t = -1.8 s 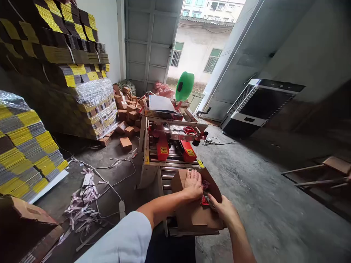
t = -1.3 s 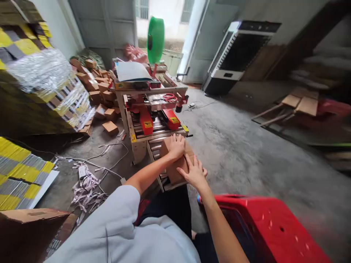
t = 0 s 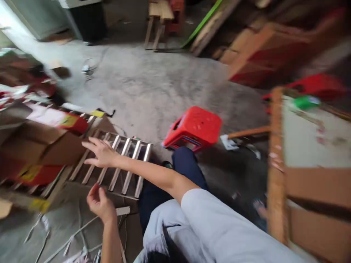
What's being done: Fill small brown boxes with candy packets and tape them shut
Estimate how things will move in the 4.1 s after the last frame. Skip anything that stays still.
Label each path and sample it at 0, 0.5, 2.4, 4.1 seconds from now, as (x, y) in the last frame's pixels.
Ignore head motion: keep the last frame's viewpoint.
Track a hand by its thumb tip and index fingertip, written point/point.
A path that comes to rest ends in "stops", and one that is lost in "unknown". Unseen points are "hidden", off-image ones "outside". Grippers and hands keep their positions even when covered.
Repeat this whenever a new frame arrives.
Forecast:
small brown candy box: (321, 237) (321, 237) (114, 161) (121, 154)
left hand: (103, 186)/(98, 185) (183, 157)/(179, 151) (65, 159)/(78, 152) (115, 155)/(111, 147)
right hand: (88, 160)/(85, 144) outside (146, 179)/(139, 156) (119, 148)/(114, 147)

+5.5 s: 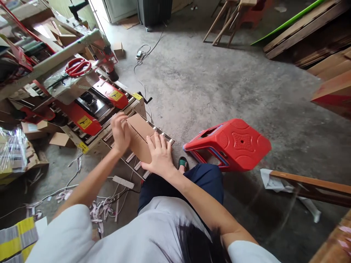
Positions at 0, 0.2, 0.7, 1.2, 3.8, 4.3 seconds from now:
small brown candy box: (143, 137) (138, 134) (95, 107) hidden hidden hidden
small brown candy box: hidden hidden hidden hidden (140, 150) (145, 137)
left hand: (127, 125)/(130, 118) (150, 150)/(154, 137) (112, 151)/(108, 144) (154, 143)/(150, 137) (115, 139)/(117, 135) (119, 121)/(121, 116)
right hand: (140, 163)/(147, 136) (143, 160)/(148, 137) (94, 122)/(97, 100) (203, 172)/(200, 169) (162, 160)/(166, 164) (120, 172)/(122, 143)

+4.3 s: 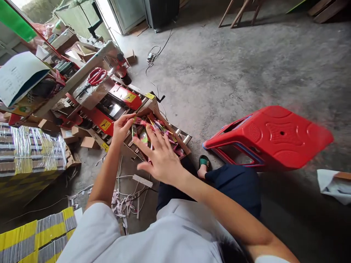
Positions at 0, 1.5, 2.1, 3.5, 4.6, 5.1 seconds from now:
small brown candy box: (159, 133) (157, 146) (159, 147) hidden hidden hidden
left hand: (135, 119)/(136, 115) (145, 114)/(144, 122) (143, 113)/(140, 109) (250, 173)/(256, 153) unknown
right hand: (137, 166)/(137, 139) (149, 144)/(158, 124) (150, 152)/(152, 132) outside unknown

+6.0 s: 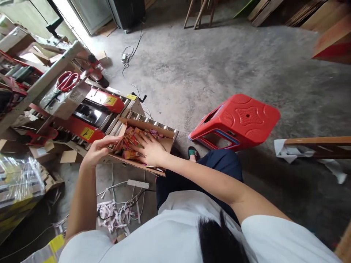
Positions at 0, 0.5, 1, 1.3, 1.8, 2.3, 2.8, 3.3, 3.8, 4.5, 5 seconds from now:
small brown candy box: (143, 146) (143, 147) (142, 145) (140, 144) (112, 120) hidden hidden hidden hidden hidden hidden
small brown candy box: hidden hidden hidden hidden hidden hidden outside outside (195, 123) (137, 129) (145, 136)
left hand: (109, 150)/(119, 140) (133, 143)/(126, 139) (128, 139)/(123, 132) (158, 159)/(149, 139) (124, 127)/(114, 115) (225, 149)/(231, 132) outside (257, 149)/(277, 159) (172, 144)/(180, 142) (123, 136)/(106, 116) (122, 129)/(122, 119)
right hand: (136, 158)/(130, 146) (147, 137)/(136, 134) (143, 169)/(142, 143) (149, 167)/(145, 147) (186, 160)/(183, 153) outside unknown

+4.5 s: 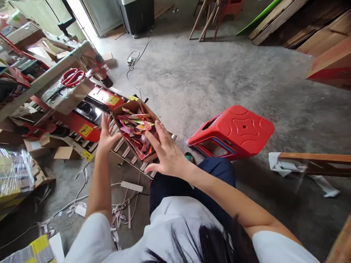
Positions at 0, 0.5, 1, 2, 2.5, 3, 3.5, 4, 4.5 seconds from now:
small brown candy box: (137, 130) (145, 135) (150, 134) (151, 135) (154, 136) (154, 135) (156, 133) (151, 132) (149, 136)
left hand: (123, 135)/(108, 115) (122, 129)/(124, 119) (140, 125)/(134, 120) (150, 126)/(151, 123) (163, 133)/(157, 126) (156, 128)/(154, 114) (157, 128)/(156, 127) (156, 124)/(145, 108) (139, 132)/(130, 123)
right hand: (144, 170)/(146, 132) (134, 139)/(132, 133) (144, 134)/(138, 133) (153, 128)/(156, 115) (169, 115)/(156, 114) (168, 119)/(156, 114) (170, 118)/(157, 115) (148, 131)/(153, 119) (142, 142)/(147, 126)

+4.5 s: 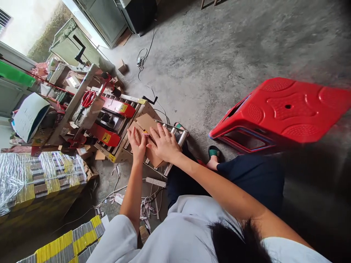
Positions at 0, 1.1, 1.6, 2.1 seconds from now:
small brown candy box: (152, 137) (152, 137) (153, 138) (107, 121)
left hand: (145, 134)/(135, 127) (140, 136)/(131, 130) (143, 138)/(131, 133) (164, 157)/(157, 150)
right hand: (146, 144)/(150, 128) (144, 158)/(150, 128) (153, 160)/(153, 134) (115, 136)/(111, 122)

